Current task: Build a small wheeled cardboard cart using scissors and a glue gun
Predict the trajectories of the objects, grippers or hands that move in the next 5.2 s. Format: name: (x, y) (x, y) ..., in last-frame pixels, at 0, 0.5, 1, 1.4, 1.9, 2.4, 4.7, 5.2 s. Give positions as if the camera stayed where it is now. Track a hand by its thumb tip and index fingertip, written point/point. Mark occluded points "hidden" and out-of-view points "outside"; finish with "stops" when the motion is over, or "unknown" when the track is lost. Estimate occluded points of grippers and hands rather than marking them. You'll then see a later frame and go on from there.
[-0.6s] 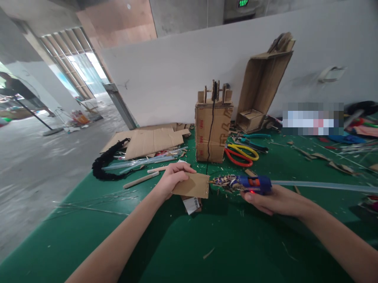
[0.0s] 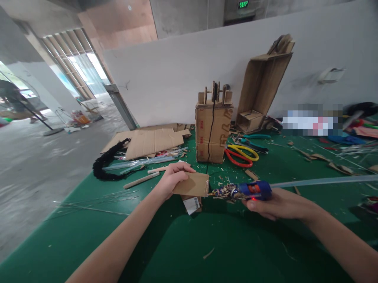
blue hot glue gun: (249, 191) (250, 182) (250, 189) (249, 185) (250, 184) (250, 188) (254, 163) (254, 163)
larger plain cardboard rectangle: (192, 185) (193, 186) (193, 187) (193, 187) (193, 188) (193, 187) (190, 173) (190, 172)
left hand: (188, 177)/(193, 174) (188, 179)/(195, 176) (188, 178)/(195, 176) (189, 179)/(195, 177) (189, 180)/(195, 177) (189, 179)/(195, 178) (183, 167)/(187, 165) (183, 167)/(187, 165)
right hand: (244, 205)/(253, 211) (238, 194)/(245, 198) (244, 202)/(255, 210) (241, 196)/(249, 204) (241, 196)/(249, 202) (244, 201)/(259, 211) unknown

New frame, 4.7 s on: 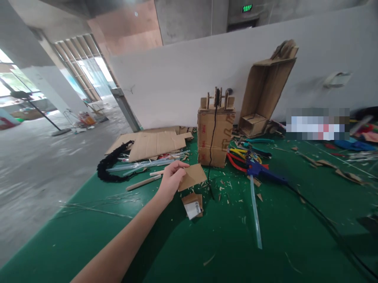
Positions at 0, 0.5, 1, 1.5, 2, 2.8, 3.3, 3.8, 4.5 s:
larger plain cardboard rectangle: (191, 177) (191, 176) (191, 165) (190, 165) (196, 167) (216, 168) stops
small cardboard piece with white label: (193, 208) (193, 208) (193, 208) (192, 209) (221, 175) (206, 177) stops
left hand: (185, 171)/(189, 169) (185, 171)/(189, 169) (186, 166)/(187, 160) (187, 168)/(187, 167) (196, 173)/(191, 170) (201, 185)/(205, 174) (200, 186)/(205, 176) (200, 184)/(206, 174) (200, 183)/(205, 180)

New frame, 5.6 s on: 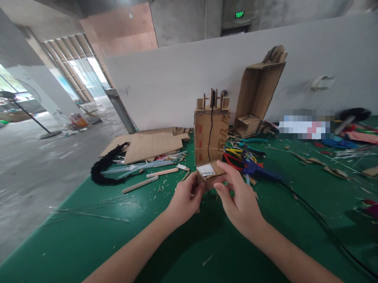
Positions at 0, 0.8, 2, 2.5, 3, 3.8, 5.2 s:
blue hot glue gun: (251, 167) (251, 168) hidden (226, 190) (228, 188) (232, 185) (253, 168)
larger plain cardboard rectangle: (207, 182) (202, 179) (207, 194) (207, 194) (204, 188) (200, 182) (199, 181)
small cardboard piece with white label: (209, 170) (198, 158) (209, 168) (209, 167) (207, 164) (201, 160) (204, 166)
left hand: (203, 183)/(206, 178) (200, 175)/(180, 155) (204, 184)/(189, 161) (203, 183)/(190, 161) (201, 180)/(190, 159) (195, 176)/(186, 158) (195, 178)/(197, 175)
right hand: (216, 183)/(215, 165) (263, 171)/(259, 164) unknown

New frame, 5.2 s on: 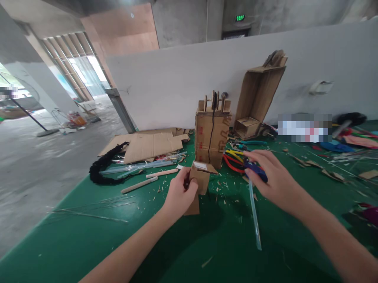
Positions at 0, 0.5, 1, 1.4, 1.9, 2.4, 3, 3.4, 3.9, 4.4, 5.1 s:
larger plain cardboard rectangle: (200, 182) (207, 184) (206, 182) (208, 183) (210, 182) (213, 182) (214, 183) (216, 181) (217, 181) (216, 183) (214, 185)
small cardboard piece with white label: (204, 167) (214, 176) (216, 173) (217, 174) stops
left hand: (195, 179)/(197, 176) (204, 188)/(207, 184) (207, 189)/(212, 169) (207, 193)/(211, 172) (209, 194)/(213, 172) (210, 192)/(215, 172) (208, 191)/(215, 173) (209, 191)/(214, 172) (210, 191)/(215, 172) (211, 192)/(214, 173) (208, 193)/(212, 174)
right hand: (248, 171)/(245, 157) (225, 185)/(218, 178) (226, 180)/(218, 174) stops

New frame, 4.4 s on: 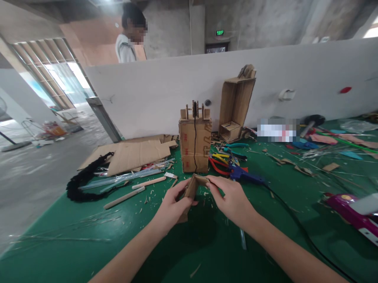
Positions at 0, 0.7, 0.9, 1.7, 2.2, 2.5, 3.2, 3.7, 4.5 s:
blue hot glue gun: (238, 173) (238, 173) (238, 173) (238, 173) (238, 173) (234, 170) (243, 159) (234, 171) (219, 196)
larger plain cardboard rectangle: (191, 190) (190, 192) (189, 193) (213, 201) stops
small cardboard piece with white label: (201, 179) (201, 180) (201, 180) (208, 180) stops
small plain cardboard piece: (183, 219) (183, 219) (183, 219) (183, 219) (186, 214) (185, 183) (179, 173) (181, 184) (181, 184)
left hand: (195, 198)/(199, 178) (193, 199)/(197, 180) (194, 199)/(197, 178) (187, 199)/(182, 196) (190, 197)/(180, 202) (183, 179)/(182, 174) (177, 175)/(177, 175) (182, 181)/(179, 181) (182, 181)/(182, 171)
right hand: (209, 183)/(202, 180) (209, 184)/(203, 180) (209, 183)/(202, 180) (216, 177)/(207, 175) (218, 173)/(210, 167) (239, 175)/(236, 161) (244, 166)/(243, 161) (236, 176)/(231, 169) (215, 200)/(219, 199)

